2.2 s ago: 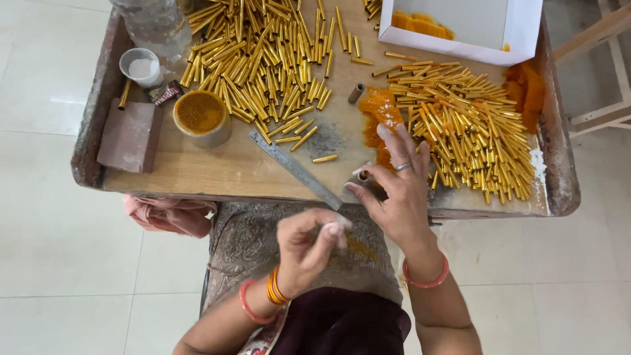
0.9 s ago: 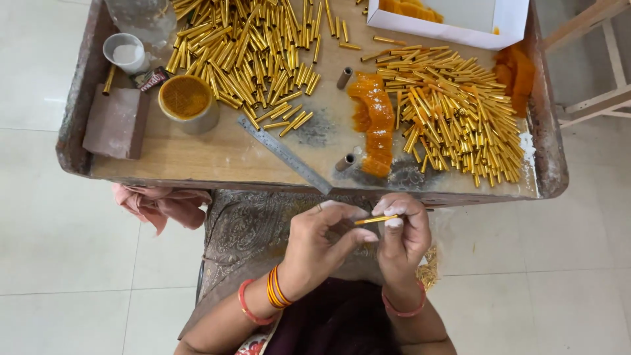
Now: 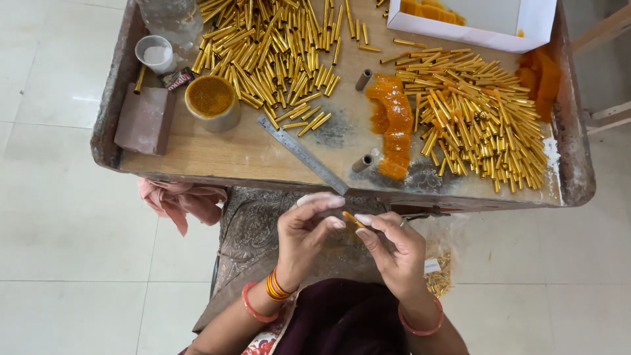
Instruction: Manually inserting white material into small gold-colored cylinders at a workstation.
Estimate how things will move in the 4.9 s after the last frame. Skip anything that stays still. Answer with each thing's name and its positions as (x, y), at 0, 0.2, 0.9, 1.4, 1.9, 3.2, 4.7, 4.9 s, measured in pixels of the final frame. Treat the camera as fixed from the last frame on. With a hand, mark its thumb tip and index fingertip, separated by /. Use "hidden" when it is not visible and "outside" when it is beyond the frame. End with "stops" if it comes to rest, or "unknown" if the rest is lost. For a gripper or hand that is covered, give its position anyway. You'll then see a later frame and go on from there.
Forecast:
gold tube with orange tip: (354, 220) (356, 227) (343, 207) (343, 195) (340, 196) (369, 221) hidden hidden
short gold tube: (321, 121) (321, 121) (321, 121) (321, 121) (321, 121) (321, 121) (400, 207) (401, 217)
left hand: (345, 220)/(344, 205) (347, 217)/(348, 213) (320, 197)/(313, 178) (325, 200)/(310, 177) (325, 202)/(309, 177) (330, 199)/(340, 191) (390, 215)/(397, 175) (389, 224)/(402, 192)
right hand: (361, 232)/(366, 220) (361, 236)/(362, 221) (353, 214)/(352, 202) (353, 207)/(353, 193) (349, 210)/(349, 195) (380, 231)/(379, 218) (410, 154)/(413, 146) (410, 154)/(411, 146)

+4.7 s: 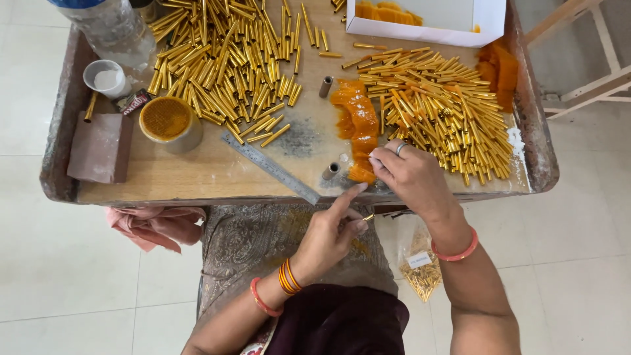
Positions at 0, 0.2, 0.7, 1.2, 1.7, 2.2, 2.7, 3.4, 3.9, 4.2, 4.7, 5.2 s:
gold tube with orange tip: hidden hidden hidden hidden (360, 208) (351, 218) (349, 223) hidden hidden hidden hidden hidden
short gold tube: (367, 218) (367, 228) (366, 257) (365, 257) (353, 258) (352, 263) (353, 265) (351, 244) (366, 222) (364, 228) (342, 238) (338, 217)
left hand: (360, 225)/(363, 185) (359, 234)/(368, 202) (362, 263)/(370, 250) (362, 264)/(369, 252) (349, 264)/(356, 252) (349, 271)/(355, 260) (350, 271)/(354, 262) (346, 251)/(347, 212) (359, 228)/(362, 187) (358, 235)/(362, 194) (336, 254)/(342, 248) (334, 237)/(335, 221)
right hand: (374, 163)/(376, 155) (374, 163)/(374, 155) (407, 136)/(420, 127) (415, 134)/(420, 131) (366, 223)/(358, 209) (359, 230)/(349, 218) (357, 238)/(352, 225) (390, 159)/(395, 149) (370, 165)/(372, 158) (368, 167)/(372, 157) (371, 166)/(374, 159) (349, 240)/(349, 236)

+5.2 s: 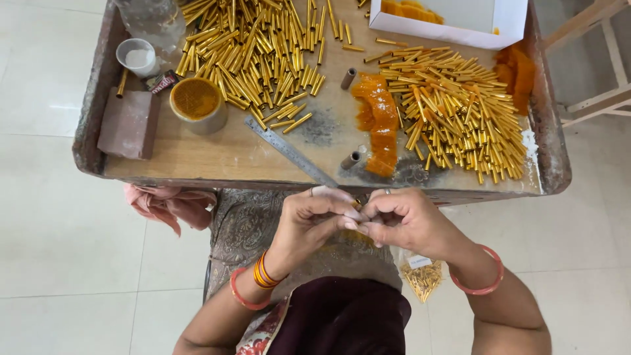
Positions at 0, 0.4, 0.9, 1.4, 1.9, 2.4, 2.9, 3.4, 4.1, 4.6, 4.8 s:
short gold tube: (356, 205) (357, 212) (358, 221) (351, 220) (341, 213) (365, 182) (369, 212) (347, 209) (356, 223) (353, 231) (349, 230)
small orange film piece: (363, 230) (357, 233) (378, 216) (355, 221) hidden hidden hidden (346, 206) (358, 218) (357, 218) (348, 218)
left hand: (352, 224)/(354, 208) (344, 218)/(353, 223) (335, 223)/(333, 209) (333, 222)/(334, 215) (336, 217)/(329, 209) (329, 213)/(328, 201) (357, 222)/(352, 219) (350, 216)/(358, 211) (357, 228)/(360, 220) (356, 229)/(365, 219) (350, 228)/(356, 226)
right hand: (366, 228)/(366, 224) (344, 243)/(353, 222) (370, 219)/(367, 214) (350, 221)/(354, 209) (342, 215)/(348, 195) (364, 183)/(370, 177) (382, 206)/(380, 201) (366, 223)/(371, 218) (363, 215)/(362, 213) (392, 205)/(389, 209) (382, 183)/(384, 184)

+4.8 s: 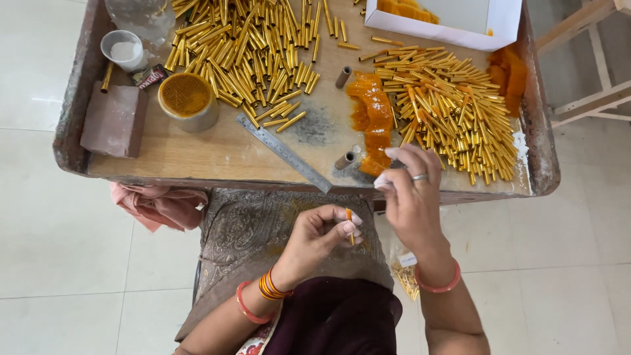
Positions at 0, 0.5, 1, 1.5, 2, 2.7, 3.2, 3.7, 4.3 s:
short gold tube: (350, 227) (362, 220) (380, 178) (375, 194) (366, 156) (380, 175) hidden hidden (362, 155)
gold tube: (291, 122) (291, 122) (291, 122) (291, 122) (291, 122) (319, 115) (311, 146) (298, 124) (298, 124)
left hand: (351, 225)/(357, 223) (350, 221)/(352, 213) (355, 215)/(347, 176) (359, 216)/(348, 193) (362, 250)/(354, 240) (319, 124)/(312, 116) (308, 143)/(320, 115) (320, 159)/(320, 152) (350, 217)/(375, 232)
right hand: (384, 180)/(386, 180) (369, 223)/(371, 213) (371, 178)/(378, 170) (388, 191)/(388, 182) (364, 160)/(376, 146) (356, 170)/(369, 154) (347, 177)/(359, 161) (343, 176)/(357, 160) (359, 168)/(368, 154)

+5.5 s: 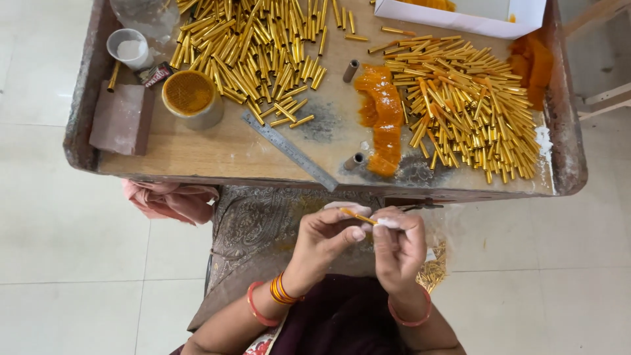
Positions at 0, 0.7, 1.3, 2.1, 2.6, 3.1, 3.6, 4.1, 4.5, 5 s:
short gold tube: (360, 217) (353, 229) (341, 204) (339, 193) (339, 191) (344, 221) (354, 227) (357, 228) (353, 233) (352, 230)
small orange film piece: (348, 212) (341, 206) (335, 201) (335, 189) (335, 188) (341, 216) (352, 217) (357, 223) (355, 221) (352, 217)
left hand: (361, 230)/(360, 214) (348, 219)/(346, 217) (306, 199)/(302, 187) (324, 197)/(303, 172) (325, 196)/(304, 170) (340, 225)/(340, 207) (351, 232)/(359, 227) (358, 237)/(361, 228) (354, 237)/(361, 221) (352, 234)/(360, 226)
right hand: (384, 226)/(389, 221) (355, 240)/(354, 220) (348, 216)/(349, 201) (347, 206)/(346, 191) (347, 204)/(347, 190) (351, 235)/(360, 215) (361, 222)/(361, 217) (362, 218)/(363, 218) (367, 214)/(362, 210) (378, 180)/(384, 177)

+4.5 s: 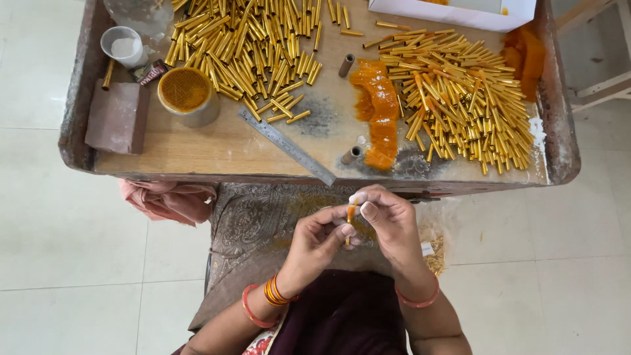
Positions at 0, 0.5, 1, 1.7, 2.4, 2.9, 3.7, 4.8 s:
short gold tube: (350, 224) (349, 221) (343, 213) (341, 207) (335, 187) (332, 185) (343, 189) hidden
small orange film piece: (351, 212) (348, 208) (337, 208) (336, 203) (330, 184) (328, 182) (335, 188) hidden
left hand: (351, 228)/(357, 212) (348, 225)/(356, 217) (336, 216)/(338, 202) (324, 203)/(330, 192) (314, 195)/(299, 169) (315, 194)/(300, 168) (317, 191)/(319, 167) (384, 136)/(390, 90)
right hand: (363, 205)/(358, 201) (373, 169)/(378, 166) (351, 225)/(356, 205) (348, 219)/(347, 204) (346, 198)/(345, 184) (344, 199)/(341, 182) (360, 192)/(362, 178) (405, 117)/(419, 80)

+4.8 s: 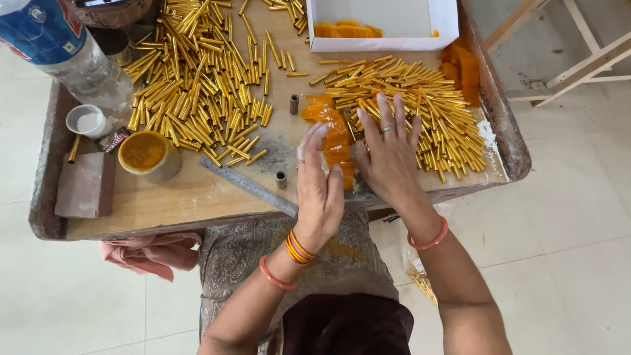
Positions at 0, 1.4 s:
spread stack of orange film pieces: (334, 138) (336, 159)
left hand: (334, 169)/(327, 130) (362, 195)/(311, 136)
right hand: (358, 146)/(363, 111) (320, 132)/(318, 108)

